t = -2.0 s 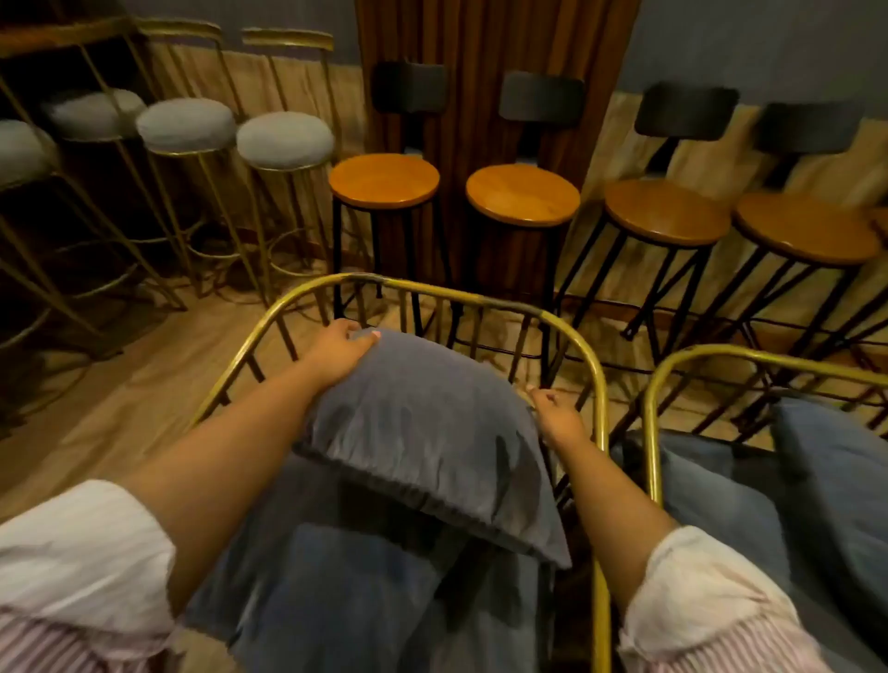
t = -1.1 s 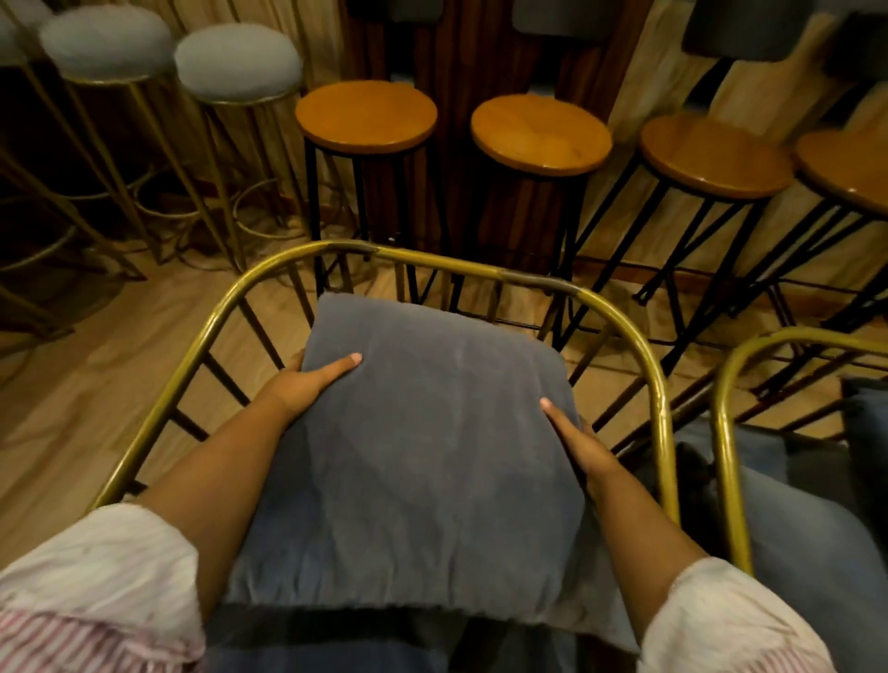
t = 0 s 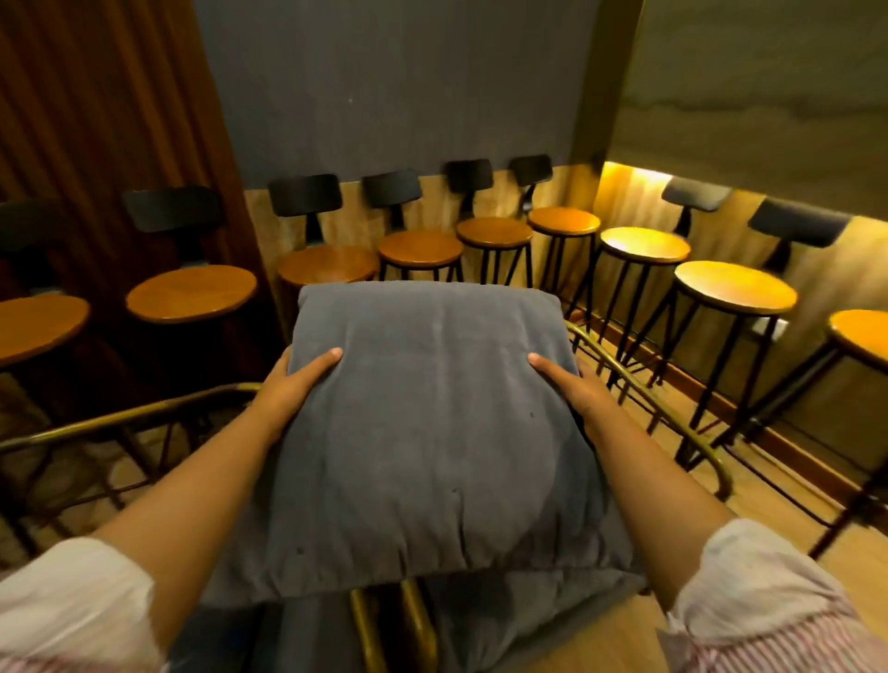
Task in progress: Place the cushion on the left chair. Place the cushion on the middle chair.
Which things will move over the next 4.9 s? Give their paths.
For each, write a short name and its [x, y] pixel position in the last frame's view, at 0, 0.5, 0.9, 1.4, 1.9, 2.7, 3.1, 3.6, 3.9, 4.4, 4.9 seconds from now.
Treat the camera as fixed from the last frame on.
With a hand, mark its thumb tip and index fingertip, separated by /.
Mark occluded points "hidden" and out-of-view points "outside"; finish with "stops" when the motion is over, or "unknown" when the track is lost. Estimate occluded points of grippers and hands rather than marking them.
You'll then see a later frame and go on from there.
grey-blue square cushion: [430, 437] [551, 372] [536, 391] [508, 372] stops
grey-blue square cushion: [257, 638] [257, 638] [257, 638] [257, 638] [257, 638] outside outside outside outside outside outside
left hand: [342, 344]/[312, 333] [501, 301]/[466, 296] [538, 353]/[504, 330] [510, 368]/[491, 351] [251, 510]/[220, 497] outside outside outside outside outside outside
right hand: [527, 349]/[555, 347] [624, 301]/[636, 306] [580, 352]/[597, 341] [564, 351]/[574, 340] [350, 462]/[355, 443] [99, 599]/[139, 575] [77, 609]/[128, 580] [103, 598]/[135, 550] [135, 604]/[158, 558] [230, 600]/[277, 558] [227, 612]/[280, 567]

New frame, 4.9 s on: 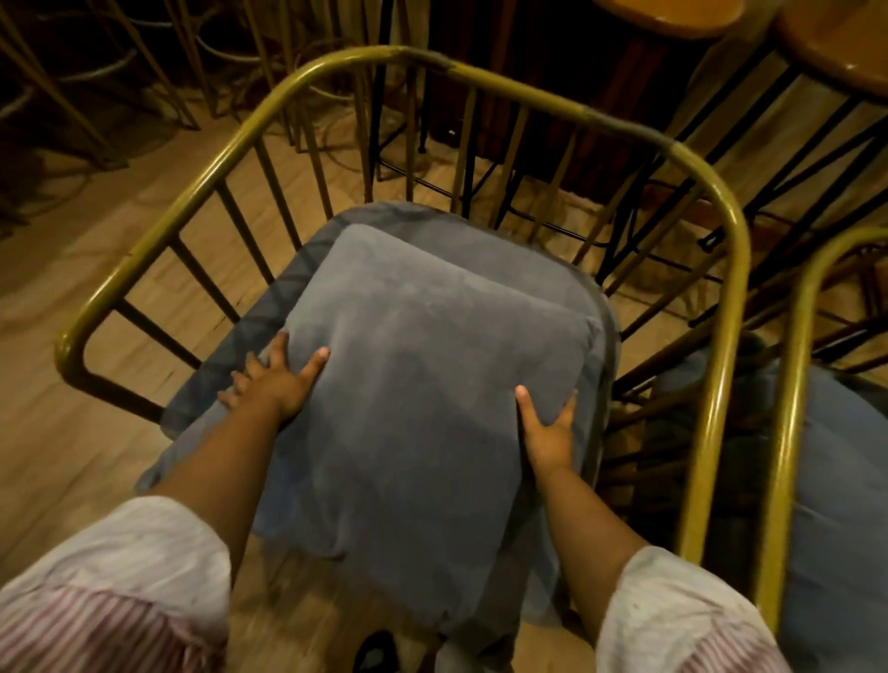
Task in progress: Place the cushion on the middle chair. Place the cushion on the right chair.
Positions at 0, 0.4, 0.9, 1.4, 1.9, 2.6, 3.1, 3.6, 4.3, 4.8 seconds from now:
grey-blue square cushion: outside outside outside outside outside outside [692, 338] [579, 46] outside [519, 138]
grey-blue square cushion: [409, 409] [429, 407] stops
left hand: [329, 348]/[280, 331] [440, 325]/[432, 307] outside outside outside unknown
right hand: [519, 388]/[575, 388] [607, 387]/[623, 356] outside outside outside unknown

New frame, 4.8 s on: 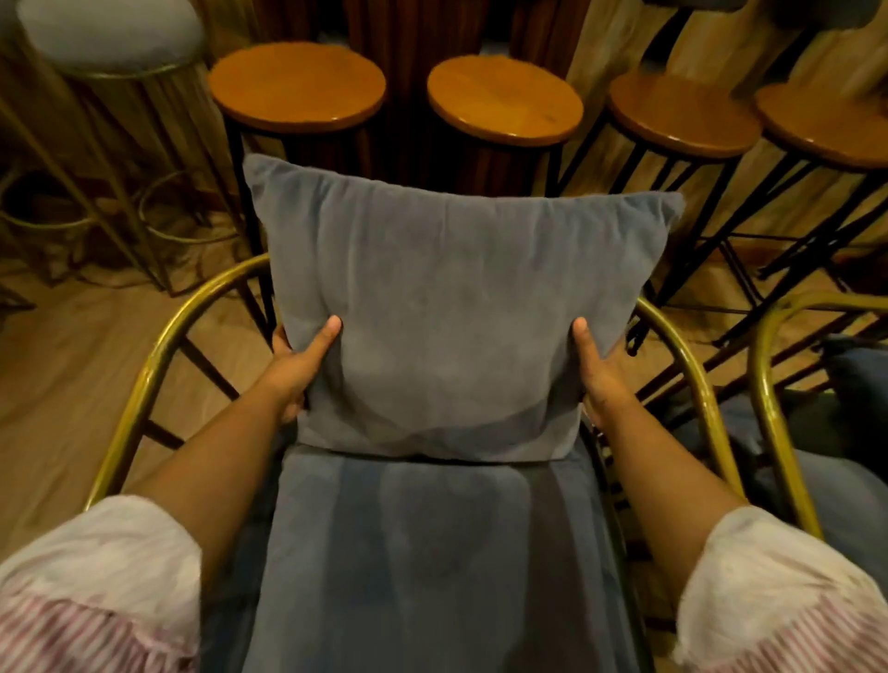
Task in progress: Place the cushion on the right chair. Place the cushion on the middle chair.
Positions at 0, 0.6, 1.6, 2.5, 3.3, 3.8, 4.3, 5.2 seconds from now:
grey-blue square cushion: [451, 316] [446, 321] [421, 260] stops
grey-blue square cushion: [860, 402] [860, 402] [860, 402] [787, 498] [803, 495] [774, 467] [537, 497] [417, 554]
left hand: [334, 316]/[293, 320] [380, 333]/[342, 327] outside outside outside outside outside [617, 653]/[483, 612]
right hand: [581, 320]/[602, 311] [605, 354]/[587, 356] outside outside outside outside outside [786, 641]/[751, 605]

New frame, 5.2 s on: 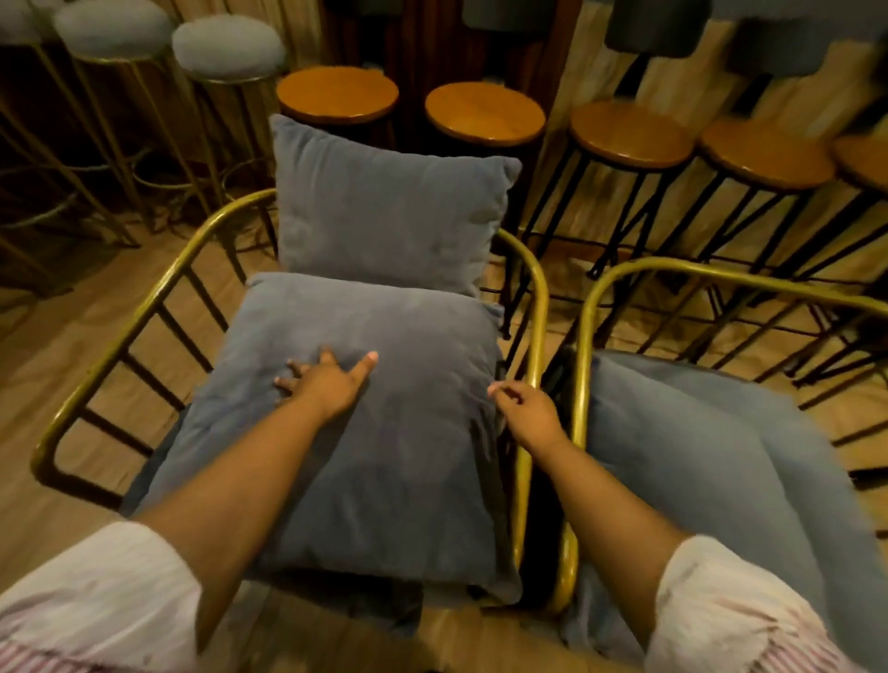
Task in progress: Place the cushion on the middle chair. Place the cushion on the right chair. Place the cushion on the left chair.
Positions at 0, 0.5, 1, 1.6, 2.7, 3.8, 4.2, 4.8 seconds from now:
grey-blue square cushion: [354, 430] [335, 400] [335, 400] [335, 400] [335, 400] [364, 448] [370, 435] [527, 312]
grey-blue square cushion: [687, 465] [687, 465] [732, 517] [826, 532] [816, 558] [649, 440] stops
left hand: [373, 352]/[323, 343] [667, 438]/[632, 416] [651, 421]/[596, 398] [718, 447]/[659, 419] [697, 492]/[622, 470] [261, 361]/[231, 356] [224, 344]/[206, 358] [477, 226]/[394, 208]
right hand: [489, 391]/[490, 388] [789, 488]/[785, 481] [777, 493]/[782, 504] [871, 510]/[875, 515] [879, 541]/[885, 538] [446, 365]/[481, 366] [456, 345]/[477, 349] [787, 285]/[784, 279]

